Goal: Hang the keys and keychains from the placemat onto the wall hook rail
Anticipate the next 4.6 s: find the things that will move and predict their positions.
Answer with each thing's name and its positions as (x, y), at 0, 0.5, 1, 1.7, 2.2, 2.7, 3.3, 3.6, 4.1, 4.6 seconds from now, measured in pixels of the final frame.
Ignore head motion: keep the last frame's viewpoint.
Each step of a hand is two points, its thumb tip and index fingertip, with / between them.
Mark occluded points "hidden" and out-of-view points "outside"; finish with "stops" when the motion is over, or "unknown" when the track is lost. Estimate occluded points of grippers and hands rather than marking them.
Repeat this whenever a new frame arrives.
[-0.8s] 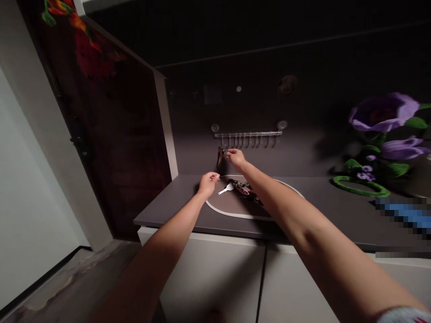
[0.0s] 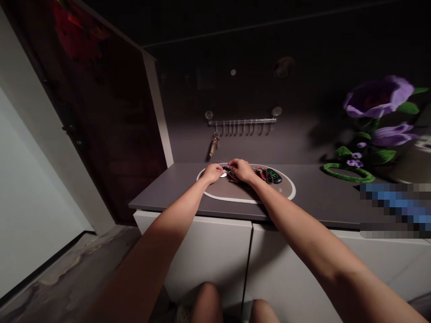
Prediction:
keys with pink loop strap: (228, 175) (224, 173) (223, 170) (215, 172) (220, 175) (215, 175) (222, 172) (222, 170) (217, 155) (219, 141)
left hand: (226, 173)/(224, 171) (223, 171)/(222, 173) (220, 163)/(218, 165) (217, 158)/(217, 158) (221, 160)/(221, 160) (221, 159)/(220, 160) (223, 159)/(221, 160) (223, 158)/(221, 158) (216, 153)/(215, 153) (217, 158)/(217, 157)
right hand: (231, 167)/(228, 166) (231, 169)/(227, 169) (230, 169)/(227, 168) (225, 160)/(223, 159) (223, 160)/(221, 158) (223, 161)/(225, 163) (224, 161)/(226, 162) (224, 158)/(226, 160) (222, 142)/(226, 145) (226, 129)/(226, 134)

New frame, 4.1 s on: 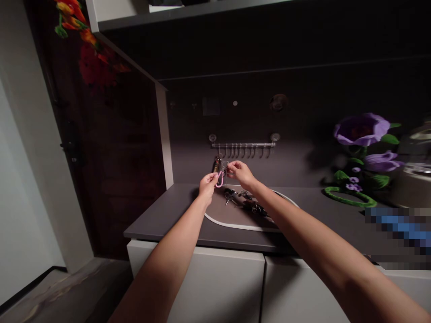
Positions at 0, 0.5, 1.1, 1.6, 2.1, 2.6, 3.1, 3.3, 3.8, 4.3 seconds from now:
keys with pink loop strap: (221, 177) (221, 163) (221, 162) (222, 166) stops
left hand: (220, 175)/(218, 174) (220, 179)/(220, 179) (221, 181)/(222, 181) (221, 182)/(222, 182) (226, 190)/(228, 189) (225, 195)/(227, 195) (224, 193)/(226, 195) (225, 190)/(226, 193) (227, 183)/(225, 185) (228, 181)/(226, 184)
right hand: (226, 164)/(230, 167) (228, 151)/(228, 156) (228, 153)/(227, 156) (227, 155)/(225, 157) (230, 165)/(230, 165) (233, 192)/(231, 192) (233, 197)/(230, 197) (232, 195)/(230, 197) (230, 189)/(227, 188) (230, 185)/(229, 187)

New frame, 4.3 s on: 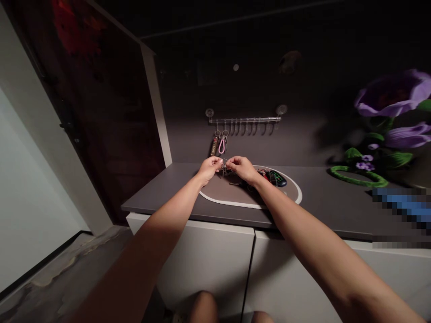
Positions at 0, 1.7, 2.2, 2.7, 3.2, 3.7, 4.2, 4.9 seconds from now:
silver keys on ring: (224, 167) (231, 137) (232, 140) stops
left hand: (225, 159)/(223, 162) (225, 165)/(226, 168) (223, 165)/(224, 167) (220, 166)/(223, 166) (225, 166)/(228, 166) (226, 168)/(228, 171) (223, 162)/(226, 165) (227, 157)/(229, 158)
right hand: (227, 163)/(227, 165) (235, 129)/(232, 131) (235, 135)/(233, 136) unknown

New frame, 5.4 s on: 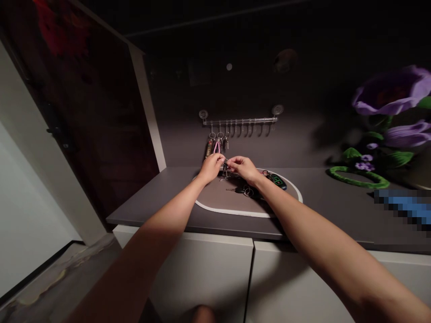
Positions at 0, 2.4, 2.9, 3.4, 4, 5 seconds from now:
dark-headed keys on ring: (225, 168) hidden (230, 141) stops
black-headed keys on ring: (223, 174) (223, 174) (223, 174) (223, 174) (223, 172) (225, 165)
left hand: (223, 159)/(225, 160) (218, 163)/(221, 164) (218, 167)/(220, 167) (219, 171)/(218, 173) (219, 166)/(221, 169) (222, 159)/(224, 161)

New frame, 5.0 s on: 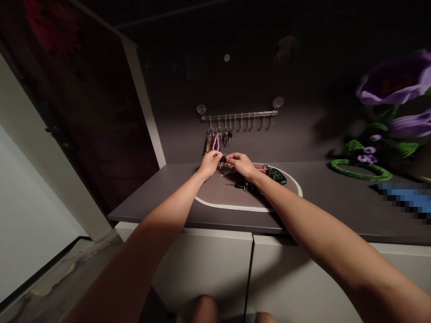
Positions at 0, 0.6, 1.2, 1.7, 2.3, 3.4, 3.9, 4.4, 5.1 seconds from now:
black-headed keys on ring: (223, 161) (224, 161) (229, 157) (237, 145) (237, 130) (234, 134) stops
small silver keys on ring: (224, 176) (224, 176) (224, 176) (224, 176) (224, 176) (224, 176) (224, 176) (232, 174) (230, 166)
left hand: (222, 155)/(224, 156) (224, 155)/(225, 156) (226, 154)/(227, 155) (227, 160)/(230, 161) (227, 161)/(230, 163) (227, 163)/(230, 163) (231, 170)/(231, 170) (229, 169)/(230, 171) (229, 160)/(229, 160)
right hand: (227, 160)/(225, 160) (227, 157)/(228, 159) (229, 152)/(232, 155) (238, 140)/(238, 143) (239, 124)/(237, 127) unknown

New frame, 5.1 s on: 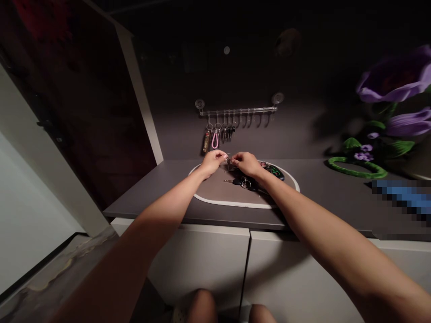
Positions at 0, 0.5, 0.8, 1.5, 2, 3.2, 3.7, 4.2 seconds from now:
small silver keys on ring: (228, 161) (227, 157) (229, 157) (237, 145) (243, 129) (242, 132) stops
left hand: (227, 156)/(227, 157) (228, 152)/(227, 154) (228, 152)/(227, 153) (230, 153)/(229, 153) (230, 160)/(232, 162) (230, 161)/(232, 164) (231, 164)/(233, 165) (234, 169)/(236, 168)
right hand: (233, 161)/(231, 162) (231, 154)/(230, 156) (230, 153)/(231, 155) (238, 144)/(239, 146) (244, 124)/(245, 127) (245, 128)/(244, 129) (246, 141)/(244, 140) (248, 164)/(244, 163)

